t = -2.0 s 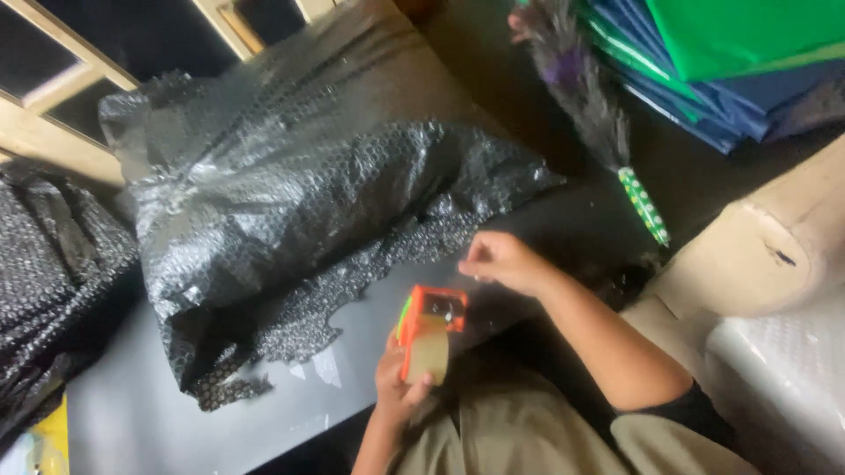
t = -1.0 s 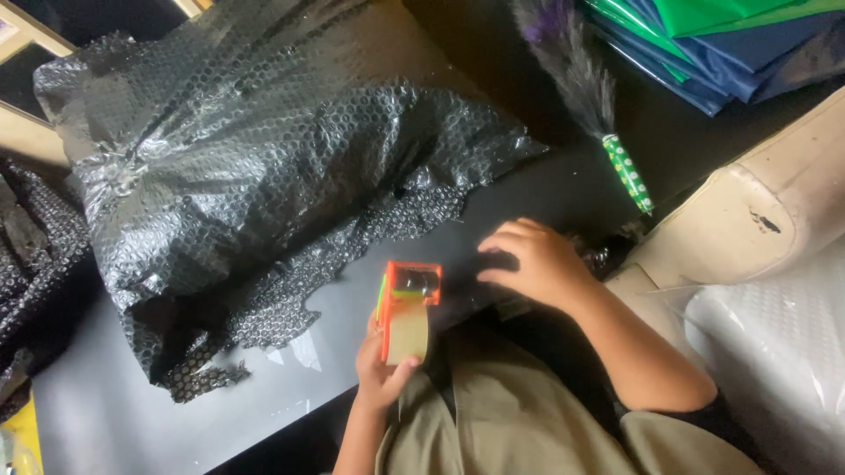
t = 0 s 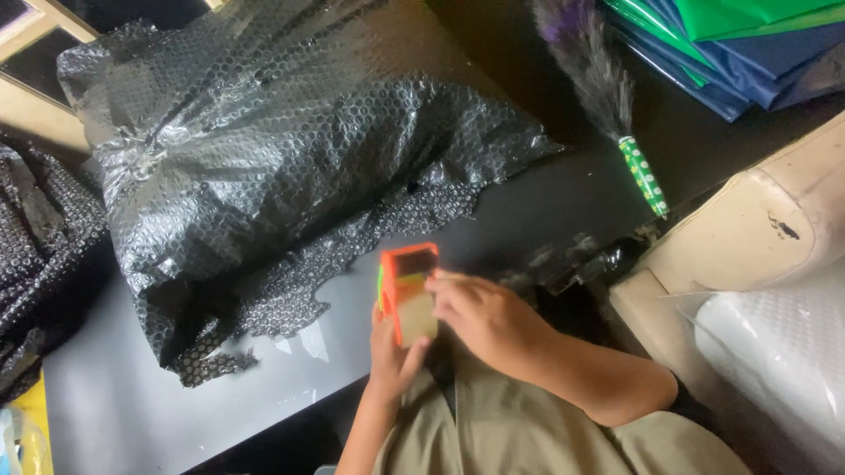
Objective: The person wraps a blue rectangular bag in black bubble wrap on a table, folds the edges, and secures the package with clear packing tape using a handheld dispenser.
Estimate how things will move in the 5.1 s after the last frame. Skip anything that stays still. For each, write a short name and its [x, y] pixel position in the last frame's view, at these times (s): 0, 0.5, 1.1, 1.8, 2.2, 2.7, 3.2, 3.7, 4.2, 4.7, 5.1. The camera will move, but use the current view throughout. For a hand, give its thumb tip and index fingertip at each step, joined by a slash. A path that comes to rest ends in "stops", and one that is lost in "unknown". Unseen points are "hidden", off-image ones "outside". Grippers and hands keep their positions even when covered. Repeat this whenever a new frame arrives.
orange tape dispenser with clear tape roll: [409, 296] [418, 301] [423, 309] [418, 300] [422, 295] [406, 300] [403, 301] [412, 301] stops
strip of clear tape: hidden hidden [439, 251] [431, 238] [440, 246] [476, 286] [481, 310] hidden hidden hidden hidden
left hand: [429, 336]/[433, 307] [433, 347]/[434, 320] [431, 347]/[429, 317] [426, 343]/[415, 331] [425, 330]/[417, 335] [407, 337]/[405, 339] [406, 335]/[400, 347] [423, 345]/[417, 303] [431, 347]/[420, 310] [434, 352]/[419, 317] [431, 354]/[421, 328]
right hand: [439, 309]/[440, 298] [432, 325]/[466, 325] [428, 241]/[456, 224] [425, 215]/[452, 208] [431, 241]/[454, 235] [469, 271]/[478, 263] [481, 307]/[486, 288] [442, 277]/[448, 244] [427, 285]/[433, 269] [428, 296]/[439, 298] [428, 327]/[433, 319]

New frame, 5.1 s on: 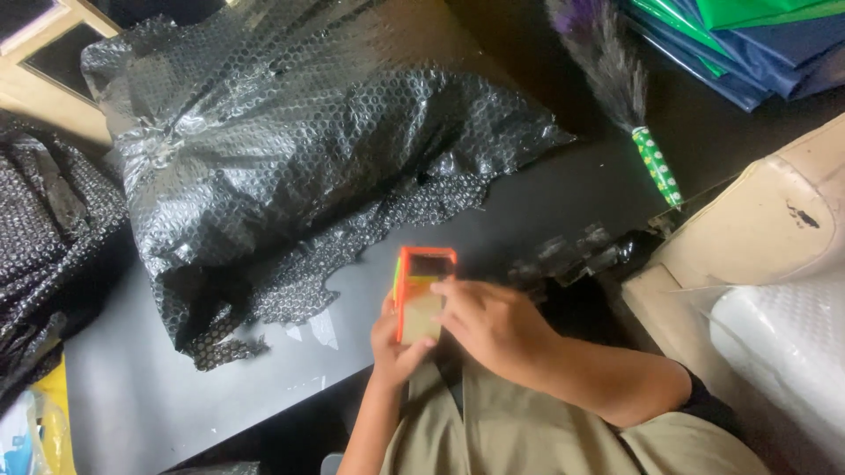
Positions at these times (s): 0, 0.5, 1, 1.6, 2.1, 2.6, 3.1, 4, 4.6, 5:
orange tape dispenser with clear tape roll: [422, 296] [431, 301] [432, 296] [431, 303] [359, 297] [375, 293] [409, 295] [411, 300] [415, 298] [418, 303]
strip of clear tape: hidden hidden [446, 234] [457, 239] [460, 333] [455, 327] [459, 321] stops
left hand: [439, 343]/[429, 318] [449, 352]/[446, 313] [437, 339]/[433, 331] [437, 338]/[436, 337] [364, 337]/[353, 298] [383, 333]/[385, 316] [428, 334]/[415, 313] [429, 334]/[413, 315] [438, 338]/[422, 301] [435, 338]/[427, 305]
right hand: [436, 313]/[442, 305] [454, 305]/[476, 309] [439, 209]/[459, 207] [454, 231]/[468, 230] [451, 323]/[461, 309] [450, 315]/[458, 292] [425, 270]/[421, 243] [432, 282]/[434, 281] [430, 291]/[446, 298] [442, 257]/[458, 250]

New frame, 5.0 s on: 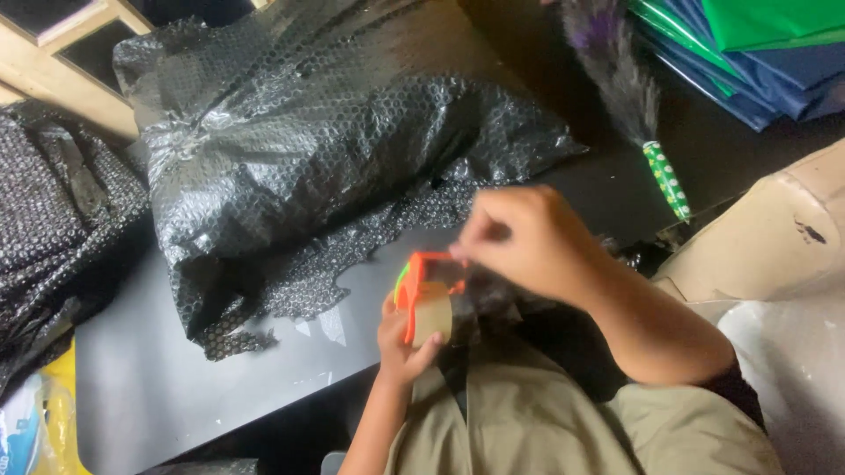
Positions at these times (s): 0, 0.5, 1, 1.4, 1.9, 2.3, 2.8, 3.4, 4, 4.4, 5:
orange tape dispenser with clear tape roll: [428, 301] [431, 298] [431, 297] [434, 296] [277, 336] [181, 384] [190, 372] stops
black bubble-wrapped package: [331, 148] [331, 148] [331, 148] [331, 148] [331, 148] [331, 148] [331, 148] [316, 112] [307, 100] [296, 96] [289, 87]
strip of clear tape: [452, 269] [450, 238] [446, 243] [454, 248] [442, 327] [434, 346] [431, 332] stops
left hand: [442, 337]/[436, 305] [434, 335]/[434, 308] [434, 333]/[432, 310] [437, 334]/[437, 316] [308, 376]/[283, 365] [221, 374]/[209, 402] [253, 314]/[231, 309] [368, 214]/[362, 209] [354, 206]/[356, 202] [352, 207]/[344, 197] [363, 210]/[358, 179]
right hand: [457, 254]/[472, 247] [436, 217]/[462, 203] [432, 232]/[449, 218] [445, 240]/[460, 233] [431, 307]/[442, 292] [423, 336]/[427, 322] [406, 253]/[395, 244] [406, 232]/[399, 212] [388, 190]/[388, 190] [380, 173]/[390, 179] [409, 158]/[421, 151]

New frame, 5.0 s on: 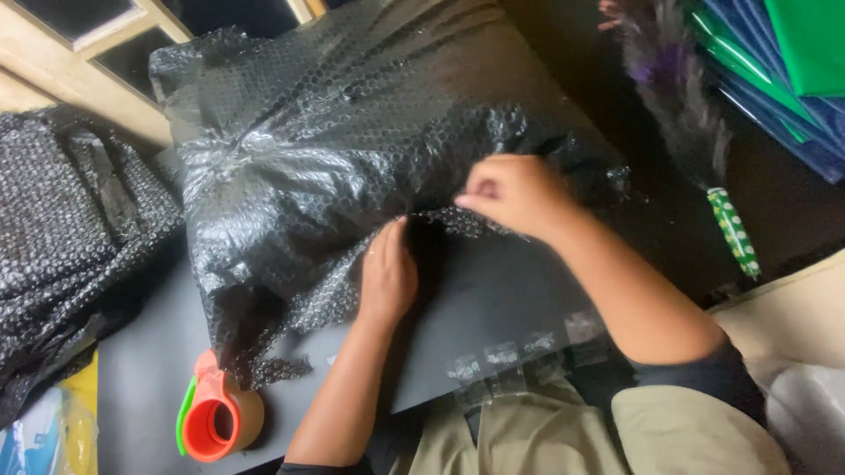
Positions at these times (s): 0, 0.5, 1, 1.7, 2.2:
black bubble-wrapped package: [370, 158] [386, 171] [379, 176] [378, 154] [368, 163]
strip of clear tape: hidden [698, 314] [666, 313] [411, 206] [407, 217]
right hand: [463, 204]/[476, 197] [734, 293]/[731, 294] [676, 317]/[677, 324] [415, 218]/[421, 206] [413, 222]/[422, 231]

